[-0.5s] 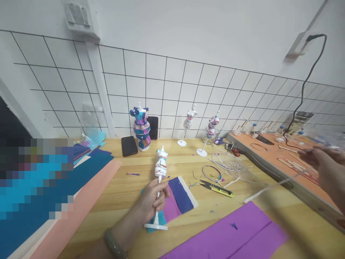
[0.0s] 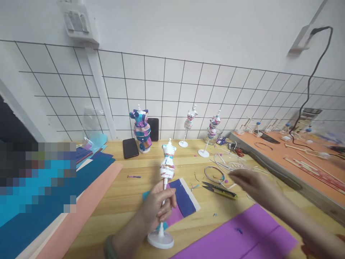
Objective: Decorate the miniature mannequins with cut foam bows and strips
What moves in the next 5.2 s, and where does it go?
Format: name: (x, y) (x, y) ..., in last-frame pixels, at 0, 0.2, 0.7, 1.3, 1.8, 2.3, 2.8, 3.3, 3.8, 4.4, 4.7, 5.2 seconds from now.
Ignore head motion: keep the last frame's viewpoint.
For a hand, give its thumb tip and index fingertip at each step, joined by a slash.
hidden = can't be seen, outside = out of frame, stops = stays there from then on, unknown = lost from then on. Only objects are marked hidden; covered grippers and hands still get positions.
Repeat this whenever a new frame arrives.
small white mannequin with teal bow: (167, 175) (171, 176) (174, 176) (142, 155) (142, 153) (137, 160) (140, 163) stops
multicolored striped sheet: (181, 201) (181, 201) (181, 201) (181, 201) (181, 201) (165, 206) (168, 205) (170, 201) (176, 202) (185, 228) (181, 226) (184, 228)
left hand: (175, 190)/(173, 191) (180, 194)/(177, 196) (184, 191)/(183, 195) (150, 163)/(153, 166) (149, 161)/(150, 161) (145, 162)/(151, 168) (149, 166)/(154, 172) (153, 171)/(153, 169) (148, 182)/(141, 177) (172, 219)/(162, 183) (171, 224)/(174, 202) (170, 231)/(174, 207)
right hand: (232, 177)/(232, 179) (193, 179)/(192, 178) (177, 181)/(177, 187) (191, 166)/(196, 175) (187, 177)/(184, 179) (182, 195)/(177, 196) (188, 194)/(178, 193) (187, 186)/(178, 181) (187, 190)/(176, 181) (186, 198)/(177, 182) (183, 185)/(178, 173) (184, 181)/(178, 166)

